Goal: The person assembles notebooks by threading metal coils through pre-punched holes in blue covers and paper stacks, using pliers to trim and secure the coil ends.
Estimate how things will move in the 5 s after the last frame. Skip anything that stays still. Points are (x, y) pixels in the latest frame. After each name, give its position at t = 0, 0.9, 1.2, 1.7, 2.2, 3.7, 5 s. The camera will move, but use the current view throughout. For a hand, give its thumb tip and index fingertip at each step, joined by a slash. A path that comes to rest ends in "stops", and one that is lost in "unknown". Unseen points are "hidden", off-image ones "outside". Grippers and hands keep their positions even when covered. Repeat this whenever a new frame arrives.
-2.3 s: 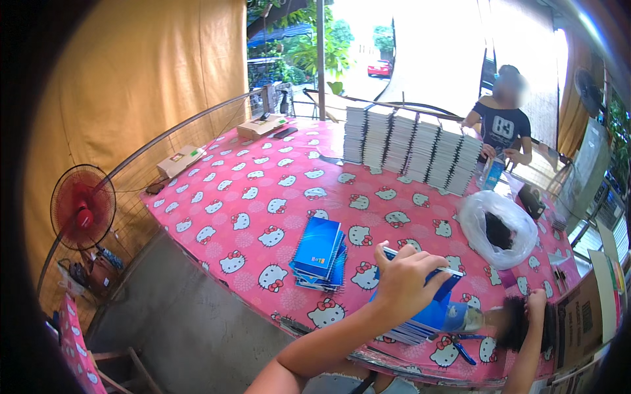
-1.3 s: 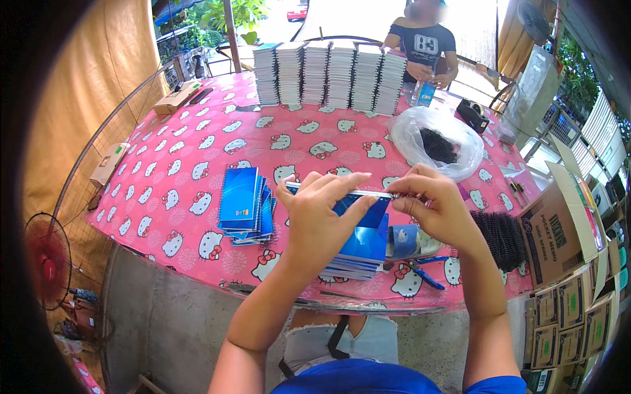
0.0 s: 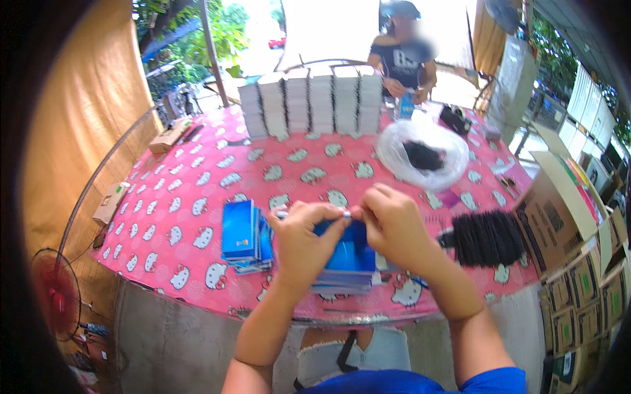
blue slide sandal: (387, 264) (400, 189) (438, 165) (354, 177) (410, 218) (396, 236) (396, 236)
blue-handled pliers: (419, 281) (419, 281) (419, 281) (419, 281) (419, 281) (380, 287) (416, 287)
blue notebook: (335, 229) (357, 226) (355, 228) (345, 224) (354, 230) (342, 242) (242, 228)
black spiral coil: (353, 214) (413, 220) (408, 224) (357, 207) (356, 212) (365, 239) hidden
left hand: (347, 221)/(340, 215) (362, 224)/(348, 204) (360, 222)/(345, 202) (318, 217)/(306, 194) (323, 222)/(312, 196) (360, 271)/(357, 263) (259, 201)/(254, 179)
right hand: (362, 211)/(366, 209) (418, 199)/(409, 172) (422, 195)/(409, 167) (386, 185)/(372, 167) (412, 228)/(414, 216) (378, 302)/(391, 271) (447, 236)/(451, 228)

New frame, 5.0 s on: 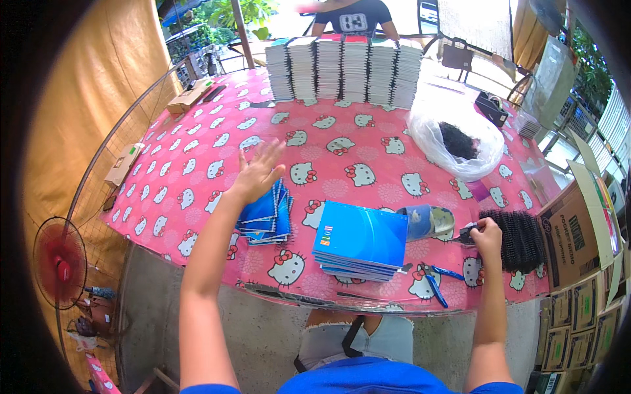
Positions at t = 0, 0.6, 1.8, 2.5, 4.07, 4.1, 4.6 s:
blue slide sandal: (428, 223) (428, 223) (428, 223) (430, 214) (402, 176) (412, 173) (437, 222)
blue notebook: (362, 233) (381, 221) (381, 212) (382, 217) (382, 213) (383, 214) (376, 220)
black spiral coil: hidden (448, 213) (433, 207) (462, 236) (392, 204) (392, 205) (401, 234)
left hand: (286, 167)/(282, 143) (398, 212)/(402, 194) (399, 209)/(393, 191) (387, 215)/(381, 187) (350, 213)/(341, 184) (350, 214)/(342, 186) (388, 261)/(383, 255)
right hand: (475, 230)/(479, 223) (453, 225)/(453, 209) (418, 214)/(428, 195) (433, 228)/(441, 201) (426, 194)/(424, 171) (427, 191)/(429, 170) (434, 286)/(450, 267)

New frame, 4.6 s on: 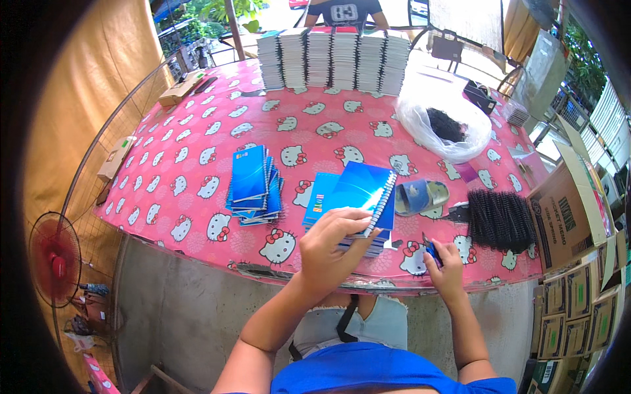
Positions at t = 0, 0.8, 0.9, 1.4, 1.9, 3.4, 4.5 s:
blue-handled pliers: (433, 252) (388, 252) (389, 253) (398, 271) (436, 241) (443, 235) (443, 235)
blue notebook: (359, 197) (357, 202) (359, 202) (364, 206) (246, 176) hidden hidden
stack of blue spiral notebooks: (254, 185) (254, 185) (254, 185) (254, 185) (254, 185) (229, 295) (458, 268)
black spiral coil: (382, 203) (380, 202) (380, 202) (392, 211) hidden hidden hidden
left hand: (371, 231)/(365, 224) (368, 231)/(363, 223) (366, 232)/(362, 225) (371, 237)/(373, 233) (230, 184)/(224, 190) (222, 322)/(233, 285) (426, 288)/(458, 217)
right hand: (421, 264)/(435, 244) (385, 268)/(396, 237) (387, 274)/(391, 244) (414, 259)/(389, 266) (439, 244)/(454, 230) (239, 338)/(276, 265) (431, 299)/(502, 277)

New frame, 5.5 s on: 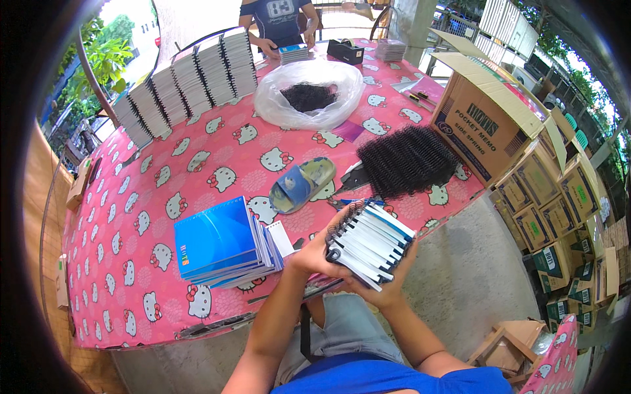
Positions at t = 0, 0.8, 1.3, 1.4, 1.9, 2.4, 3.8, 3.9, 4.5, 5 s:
stack of blue spiral notebooks: (370, 245) (367, 248) (366, 260) (368, 250) (360, 254) (364, 260) (163, 282) (162, 284) (147, 288) (147, 288)
left hand: (346, 282)/(352, 201) (336, 282)/(356, 232) (338, 294)/(353, 212) (341, 290)/(355, 225) (338, 287)/(349, 224) (338, 293)/(349, 222) (142, 261)/(154, 267) (141, 262)/(151, 265) (89, 282)/(91, 269) unknown
right hand: (344, 279)/(404, 235) (330, 297)/(382, 243) (331, 289)/(368, 249) (337, 295)/(383, 245) (325, 301)/(410, 251) (337, 296)/(403, 245) (149, 256)/(170, 247) (155, 262)/(169, 243) (186, 287)/(188, 264) (272, 335)/(259, 313)

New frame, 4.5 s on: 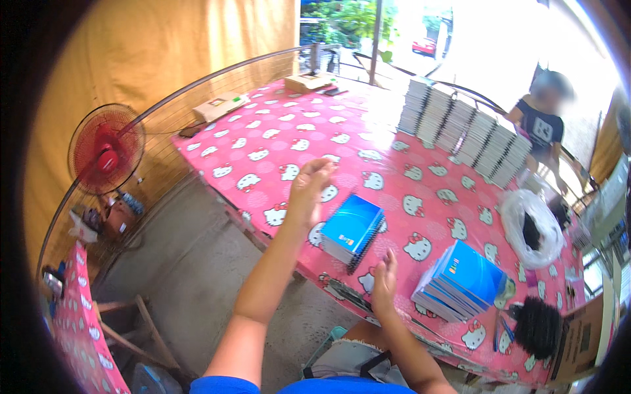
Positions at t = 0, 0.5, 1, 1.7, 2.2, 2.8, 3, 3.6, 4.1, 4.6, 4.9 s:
blue slide sandal: (506, 291) (506, 291) (506, 291) (506, 291) (506, 291) (506, 291) (506, 291) (491, 274) (511, 247) (530, 229) (500, 243)
blue notebook: (473, 275) (473, 275) (461, 269) (499, 280) (496, 285) (495, 283) (495, 283) (493, 271) (497, 270) (486, 269) (490, 268)
black spiral coil: hidden hidden hidden hidden (529, 287) (520, 289) (519, 287) (523, 289) (516, 270) (509, 266) (508, 265)
right hand: (381, 263)/(389, 249) (431, 354)/(429, 334) (522, 305)/(527, 305) (546, 300)/(547, 292) (524, 291)/(531, 280) (516, 293)/(524, 277) (516, 291)/(521, 284) (495, 292)/(504, 278) (520, 261)/(525, 243) (520, 250)/(520, 220) (508, 258)/(514, 244)

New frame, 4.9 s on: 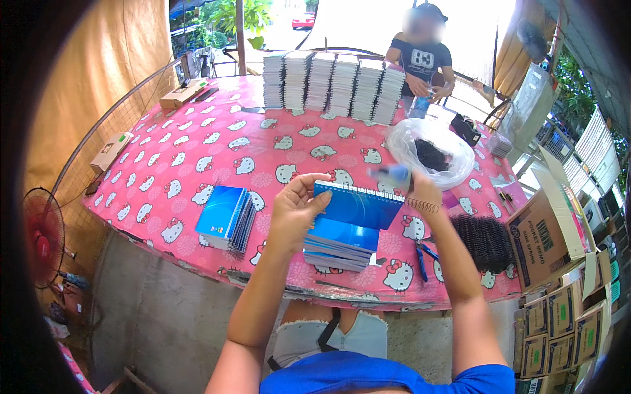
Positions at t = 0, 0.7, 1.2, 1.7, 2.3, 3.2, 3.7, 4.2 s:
blue slide sandal: (392, 177) hidden hidden hidden hidden hidden hidden (380, 217)
blue notebook: (358, 206) (360, 211) (359, 213) (357, 211) (360, 212) (348, 218) (334, 206) (264, 318)
black spiral coil: (383, 196) (356, 191) (356, 191) (353, 190) (355, 192) (352, 198) (332, 185) (272, 278)
left hand: (333, 195)/(326, 175) (347, 198)/(339, 180) (347, 201)/(339, 183) (348, 199)/(340, 184) (350, 201)/(342, 184) (333, 210)/(327, 188) (329, 203)/(321, 181) (261, 284)/(278, 276)
right hand: (407, 189)/(409, 173) (362, 189)/(363, 179) (367, 197)/(367, 188) (362, 197)/(361, 188) (363, 197)/(363, 189) (346, 226)/(357, 199) (335, 197)/(340, 173) (275, 286)/(271, 274)

